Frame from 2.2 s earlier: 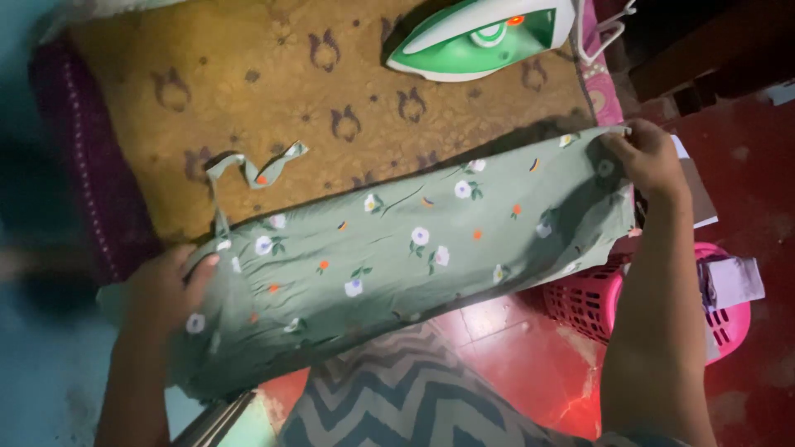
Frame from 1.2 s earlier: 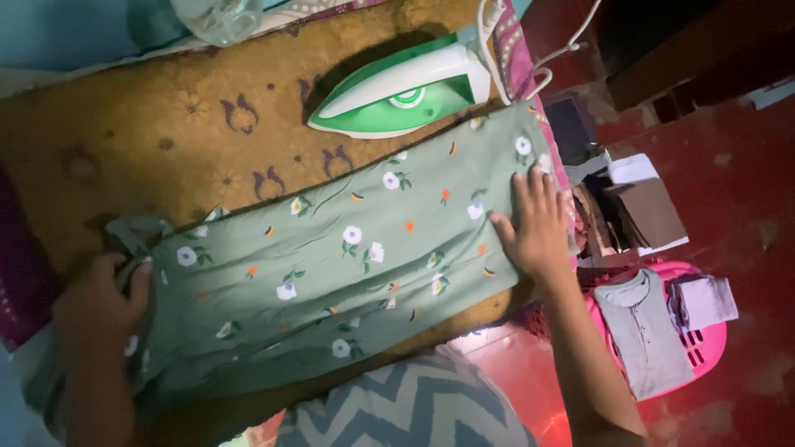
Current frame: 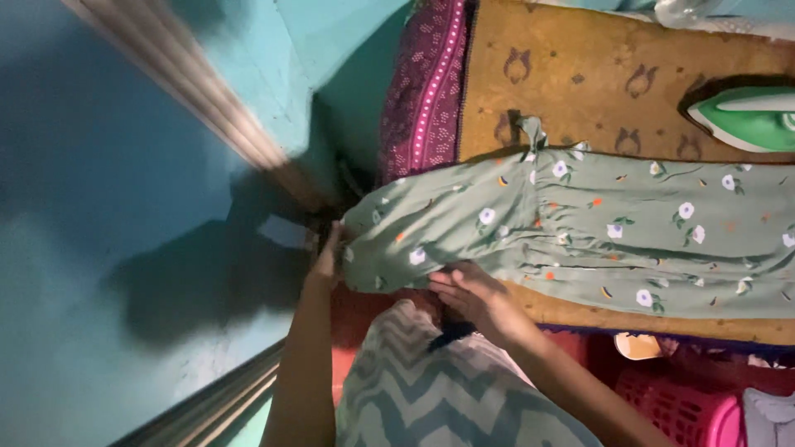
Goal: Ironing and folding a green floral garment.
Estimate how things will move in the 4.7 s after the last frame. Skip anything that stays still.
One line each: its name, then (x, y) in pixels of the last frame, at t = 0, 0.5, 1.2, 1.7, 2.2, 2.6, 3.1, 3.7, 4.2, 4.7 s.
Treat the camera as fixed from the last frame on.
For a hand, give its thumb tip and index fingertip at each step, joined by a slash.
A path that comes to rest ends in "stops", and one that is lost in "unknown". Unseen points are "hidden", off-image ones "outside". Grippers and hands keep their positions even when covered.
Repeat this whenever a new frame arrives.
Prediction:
green floral garment: (584, 232) (568, 226) (580, 236) (564, 235) (602, 224) (591, 225) (674, 225) stops
green and white iron: (760, 120) (760, 120) (760, 120) (760, 120) (760, 120) (760, 120) (760, 120) outside (759, 262) (778, 251)
left hand: (326, 221)/(352, 228) (302, 152)/(307, 172) (335, 237)/(345, 234) (357, 265)/(349, 227) (592, 237)/(594, 231) (640, 279)/(648, 272) (579, 126)/(573, 103) (634, 192)/(643, 171) (634, 186)/(644, 152) (739, 220)/(751, 182)
right hand: (462, 276)/(446, 268) (459, 240)/(450, 248) (452, 255)/(441, 258) (536, 305)/(518, 302) (792, 271)/outside outside outside outside outside outside

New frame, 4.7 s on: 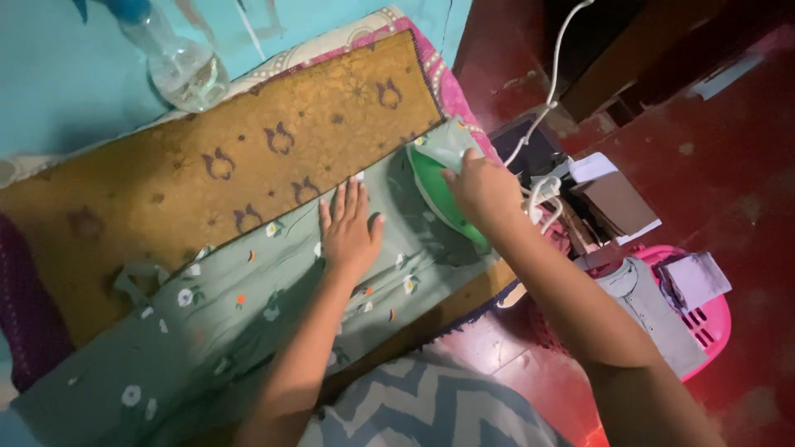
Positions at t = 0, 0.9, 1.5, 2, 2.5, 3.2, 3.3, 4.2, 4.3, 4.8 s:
green and white iron: (453, 199) (463, 194) (411, 250) (461, 181) (440, 204) (376, 278) (373, 276) (326, 294) (315, 297) (278, 314)
left hand: (381, 218)/(363, 185) (306, 269)/(285, 242) (212, 308)/(189, 286) (365, 277)/(338, 243) (302, 357)/(291, 330) (203, 385)/(207, 373) (203, 387)/(208, 374) (192, 350)/(176, 346) (190, 327)/(164, 322) (181, 347)/(160, 337)
right hand: (444, 167)/(477, 164) (444, 190)/(460, 165) (397, 277)/(408, 238) (444, 157)/(481, 150) (418, 213)/(435, 171) (354, 313)/(369, 271) (354, 316)/(367, 273) (292, 337)/(310, 289) (281, 345)/(299, 297) (236, 364)/(241, 309)

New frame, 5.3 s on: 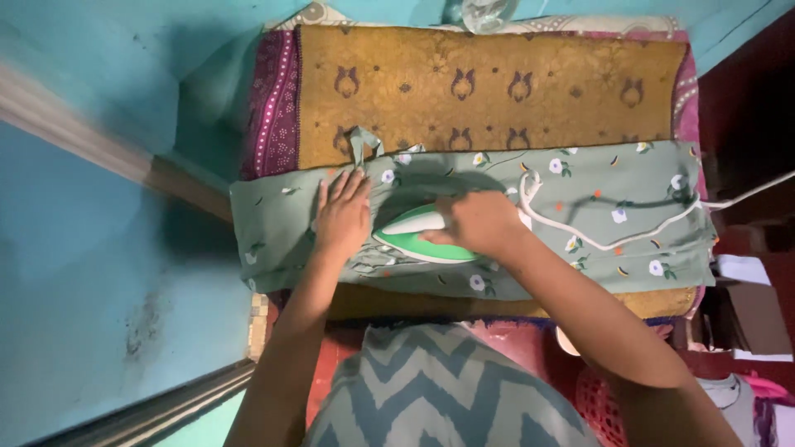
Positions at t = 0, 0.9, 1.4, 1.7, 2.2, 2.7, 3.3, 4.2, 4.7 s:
green and white iron: (445, 231) (462, 226) (540, 226) (542, 230) (569, 213) (549, 184) (450, 220) (481, 232) (589, 208)
left hand: (357, 202)/(357, 175) (381, 137)/(356, 115) (329, 93)/(327, 93) (257, 89)/(260, 85) (431, 191)/(422, 167) (406, 175)/(398, 153) (362, 199)/(359, 182) (421, 189)/(430, 169) (459, 192)/(446, 159)
right hand: (424, 243)/(444, 213) (442, 235)/(468, 211) (526, 236)/(548, 212) (528, 242)/(550, 219) (546, 217)/(570, 193) (519, 198)/(543, 171) (455, 210)/(445, 172) (486, 210)/(485, 177) (590, 182)/(595, 155)

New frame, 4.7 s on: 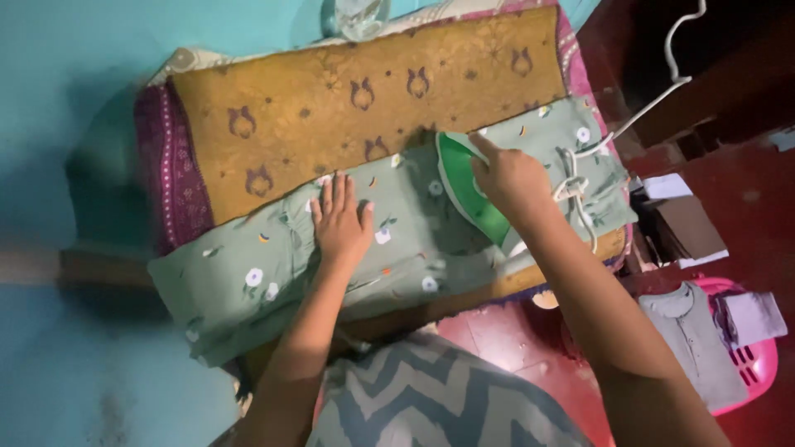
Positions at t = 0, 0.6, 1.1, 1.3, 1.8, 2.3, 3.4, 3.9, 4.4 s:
green and white iron: (478, 192) (483, 159) (457, 160) (452, 160) (420, 184) (406, 202) (590, 172) (585, 157) (585, 157)
left hand: (370, 207)/(348, 178) (382, 158)/(373, 160) (370, 172)/(366, 167) (352, 204)/(342, 180) (317, 225)/(306, 202) (292, 242)/(275, 212) (426, 206)/(408, 170) (350, 320)/(323, 307) (295, 337)/(297, 321)
right hand: (476, 167)/(474, 140) (472, 166)/(481, 145) (440, 165)/(462, 144) (428, 166)/(454, 145) (400, 190)/(418, 163) (389, 220)/(408, 187) (592, 143)/(625, 146) (507, 173)/(516, 161) (328, 334)/(331, 329)

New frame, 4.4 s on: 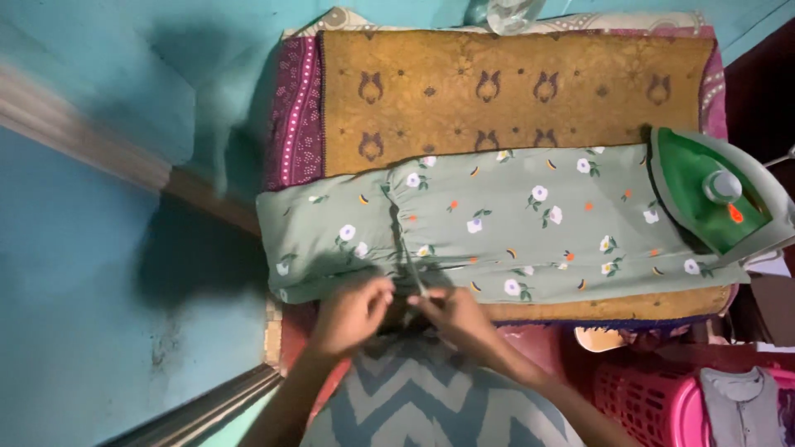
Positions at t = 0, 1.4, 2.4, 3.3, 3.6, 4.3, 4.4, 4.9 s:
green and white iron: (718, 195) (718, 195) (408, 221) (468, 257) (434, 199) (402, 239) (401, 245) (474, 263)
left hand: (387, 296)/(390, 281) (390, 208)/(389, 174) (322, 248)/(319, 230) (332, 208)/(323, 181) (367, 191)/(361, 162) (329, 181)/(322, 181) (324, 177)/(318, 176) (356, 177)/(356, 168)
right hand: (414, 302)/(414, 298) (591, 199)/(610, 191) (391, 231)/(415, 197) (439, 265)/(466, 239) (411, 187)/(445, 170) (387, 247)/(382, 222) (386, 254)/(379, 228) (448, 244)/(443, 216)

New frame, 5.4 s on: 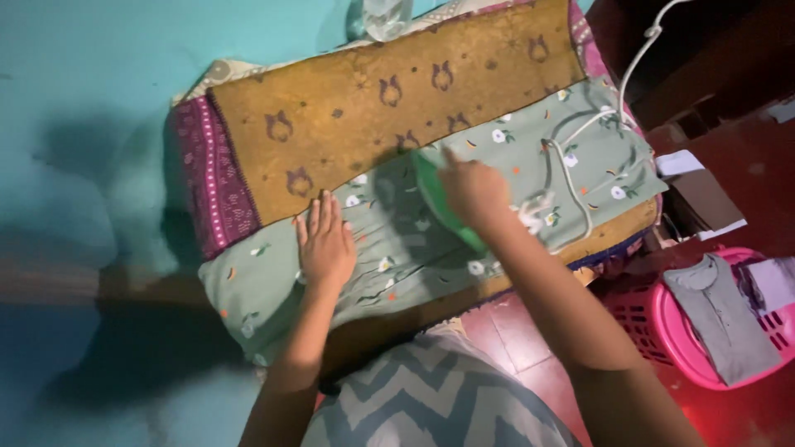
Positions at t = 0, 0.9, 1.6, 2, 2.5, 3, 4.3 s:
green floral garment: (437, 221) (437, 221) (437, 221) (437, 221) (443, 215) (452, 213) (413, 241)
green and white iron: (453, 199) (575, 150) (618, 56) (525, 62) (511, 69) stops
left hand: (348, 226)/(333, 197) (485, 213)/(478, 182) (497, 248)/(485, 221) (327, 337)/(311, 335) (243, 355)/(260, 331) (248, 345)/(253, 334) (187, 354)/(189, 329)
right hand: (443, 174)/(447, 152) (568, 145)/(580, 123) (596, 72)/(614, 48) (496, 78)/(491, 51) (381, 239)/(362, 203) (283, 382)/(247, 343) (178, 385)/(161, 321)

